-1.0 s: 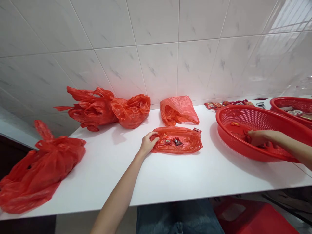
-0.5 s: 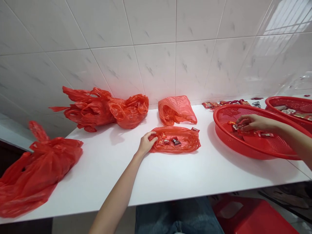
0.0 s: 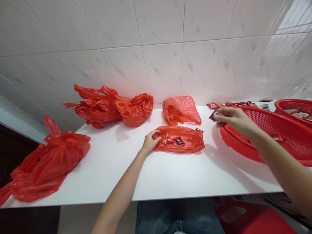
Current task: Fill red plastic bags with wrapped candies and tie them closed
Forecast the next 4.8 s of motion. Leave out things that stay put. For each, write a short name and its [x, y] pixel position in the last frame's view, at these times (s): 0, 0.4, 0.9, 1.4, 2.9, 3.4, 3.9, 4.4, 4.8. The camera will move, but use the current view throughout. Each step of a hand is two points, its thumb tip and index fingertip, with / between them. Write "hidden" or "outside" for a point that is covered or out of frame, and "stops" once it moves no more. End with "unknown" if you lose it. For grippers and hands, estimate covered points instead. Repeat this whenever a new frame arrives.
red plastic bag: [179, 140] [177, 141] [179, 140] [177, 134] [170, 138] [174, 131] [173, 150] [176, 135] [181, 132]
dark wrapped candy: [214, 116] [174, 133] [173, 135] hidden hidden hidden hidden hidden hidden
left hand: [160, 137]/[160, 133] [157, 140]/[160, 131] [161, 144]/[162, 128] [141, 120]/[143, 117] [160, 87]/[157, 85] [161, 112]/[159, 100] [173, 104]/[172, 96] [167, 111]/[166, 108] [178, 122]/[180, 123]
right hand: [213, 117]/[213, 118] [177, 133]/[174, 131] [196, 142]/[195, 130] [208, 123]/[202, 118] [176, 123]/[177, 125] [187, 99]/[182, 107] [170, 125]/[173, 127] [172, 104]/[172, 120] [179, 98]/[171, 116]

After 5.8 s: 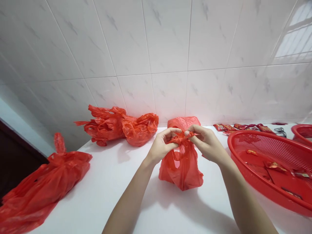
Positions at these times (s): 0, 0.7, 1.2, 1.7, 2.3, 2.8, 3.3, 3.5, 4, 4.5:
red plastic bag: [181, 166] [173, 147] [173, 156] [172, 175] [169, 181] [125, 170] [91, 163] stops
pale red bag of spare bags: [184, 124] [184, 124] [184, 124] [184, 124] [184, 124] [184, 124] [184, 124] [184, 124] [184, 124] [189, 129]
left hand: [180, 145]/[182, 133] [153, 123]/[149, 120] [156, 121]/[150, 121] [197, 160]/[190, 131] [166, 156]/[167, 154] unknown
right hand: [185, 133]/[188, 140] [202, 131]/[204, 140] [199, 124]/[199, 132] [188, 131]/[185, 140] [188, 144]/[186, 143] [206, 145]/[200, 137] [210, 141]/[204, 136] [203, 148]/[197, 140] [188, 147]/[186, 144] [190, 137]/[191, 125]

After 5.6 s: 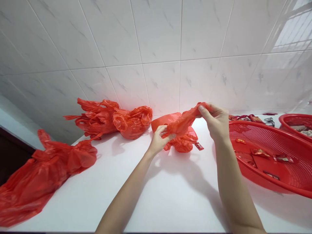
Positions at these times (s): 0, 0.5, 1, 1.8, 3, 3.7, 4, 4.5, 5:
red plastic bag: [180, 127] [170, 131] [167, 143] [169, 157] [178, 148] [163, 157] [165, 176] [172, 176] [176, 154]
small red candy packet: [199, 146] [199, 146] [199, 146] [199, 146] [199, 146] [199, 146] [203, 137] [204, 135] [204, 135]
left hand: [175, 134]/[172, 127] [150, 128]/[155, 126] [147, 133]/[153, 132] [154, 142]/[152, 139] [175, 161]/[176, 162] [147, 157]/[150, 156] [154, 164]/[161, 160] [162, 172]/[160, 173] [151, 167]/[164, 150]
right hand: [198, 105]/[197, 111] [190, 112]/[193, 119] [188, 118]/[188, 119] [181, 159]/[176, 148] [187, 143]/[184, 147] [187, 160]/[191, 163] [193, 143]/[193, 141] [171, 178]/[171, 180] [190, 152]/[190, 152]

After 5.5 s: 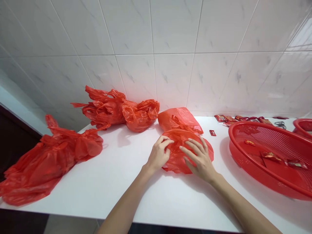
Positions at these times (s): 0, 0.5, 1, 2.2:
red plastic bag: [185, 152] [186, 151] [179, 153] [179, 152]
left hand: [166, 148]/[176, 142] [164, 150]/[175, 149] [157, 143]/[163, 142] [167, 147]/[170, 150]
right hand: [186, 155]/[178, 148] [202, 145]/[199, 137] [186, 164]/[186, 152] [196, 149]/[194, 153]

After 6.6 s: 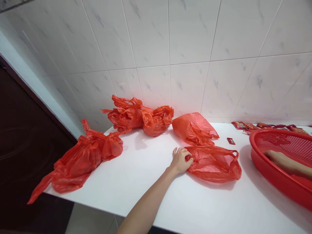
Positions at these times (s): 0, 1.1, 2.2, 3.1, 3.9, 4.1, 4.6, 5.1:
red plastic bag: [213, 163] [212, 163] [209, 166] [205, 166] stops
handful of wrapped candies: hidden [273, 159] [203, 156] stops
left hand: [191, 159]/[193, 159] [191, 159]/[193, 159] [188, 161]/[193, 152] [202, 154]/[201, 152] [196, 156]/[199, 156] [194, 158]/[199, 153] [203, 161]/[199, 147] [205, 164]/[201, 149]

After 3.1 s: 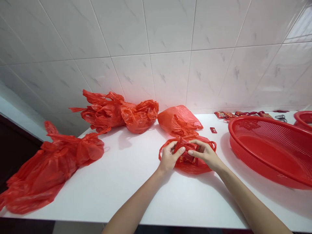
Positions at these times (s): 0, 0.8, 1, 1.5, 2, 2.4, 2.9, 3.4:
left hand: [185, 147]/[185, 145] [181, 150]/[183, 150] [179, 151]/[184, 147] [187, 154]/[183, 140] [189, 156]/[186, 142] [187, 149]/[188, 148] [187, 148]/[188, 154] [188, 149]/[190, 151]
right hand: [188, 151]/[186, 144] [194, 149]/[189, 136] [192, 146]/[190, 137] [192, 144]/[191, 137] [193, 144]/[191, 138] [192, 145]/[190, 141] stops

